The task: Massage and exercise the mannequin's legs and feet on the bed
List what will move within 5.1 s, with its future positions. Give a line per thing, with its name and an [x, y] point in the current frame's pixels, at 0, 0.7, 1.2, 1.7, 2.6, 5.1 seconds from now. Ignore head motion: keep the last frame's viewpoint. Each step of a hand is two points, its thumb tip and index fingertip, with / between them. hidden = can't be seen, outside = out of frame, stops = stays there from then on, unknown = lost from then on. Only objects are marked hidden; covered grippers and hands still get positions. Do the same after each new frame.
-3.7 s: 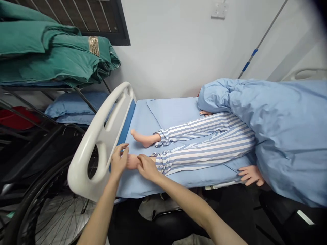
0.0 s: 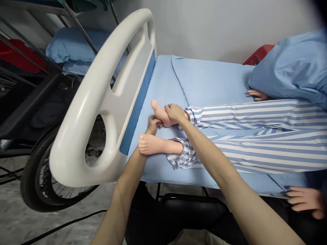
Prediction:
left hand: [140, 140]/[147, 137] [142, 139]/[149, 136] [142, 139]/[149, 137] [141, 140]/[147, 137] [142, 139]/[149, 135] [140, 136]/[141, 131]
right hand: [162, 122]/[166, 113] [163, 120]/[166, 111] [164, 119]/[167, 111] [163, 119]/[167, 112] [168, 106]/[167, 111] [162, 134]/[161, 135]

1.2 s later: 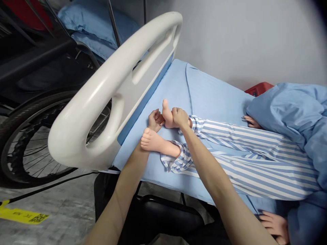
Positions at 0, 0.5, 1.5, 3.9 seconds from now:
left hand: [142, 133]/[149, 133] [141, 134]/[148, 133] [143, 132]/[151, 130] [141, 129]/[143, 125]
right hand: [167, 119]/[171, 113] [166, 119]/[171, 114] [174, 108]/[171, 113] [163, 133]/[161, 134]

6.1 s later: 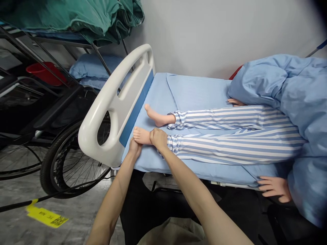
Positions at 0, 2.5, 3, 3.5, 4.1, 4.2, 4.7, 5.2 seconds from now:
left hand: [137, 132]/[142, 132] [122, 234]/[122, 233] [175, 207]/[179, 201] [176, 170]/[174, 171] [153, 147]/[149, 148] [153, 149]/[149, 145] [184, 121]/[183, 109] [168, 123]/[169, 114]
right hand: [154, 131]/[154, 134] [153, 134]/[151, 138] [152, 134]/[150, 137] [167, 142]/[163, 141] [205, 174]/[201, 174] [204, 173]/[200, 173] [192, 133]/[188, 127] [188, 123]/[185, 115]

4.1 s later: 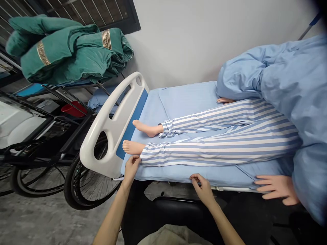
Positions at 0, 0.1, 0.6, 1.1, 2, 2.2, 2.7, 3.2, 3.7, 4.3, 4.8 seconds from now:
left hand: [141, 157]/[139, 158] [140, 158]/[138, 156] [171, 129]/[170, 118] [158, 133]/[159, 125] [169, 119]/[167, 122] [168, 118]/[166, 121] [179, 109]/[176, 114] [196, 106]/[192, 111] [210, 104]/[204, 108] [218, 100]/[214, 106] [194, 101]/[191, 104]
right hand: [193, 178]/[191, 179] [191, 177]/[188, 177] [175, 139]/[172, 134] [174, 130]/[171, 123] [173, 112]/[175, 116] [172, 112]/[175, 116] [185, 103]/[187, 110] [202, 99]/[205, 105] unknown

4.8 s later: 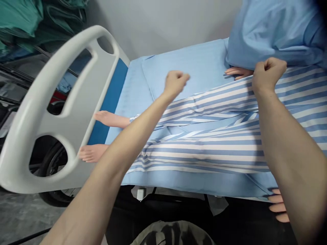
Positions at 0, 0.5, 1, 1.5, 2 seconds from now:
left hand: [188, 76]/[182, 82] [139, 105]/[137, 111] [137, 103]/[136, 110] [150, 100]/[149, 106] [163, 93]/[163, 100]

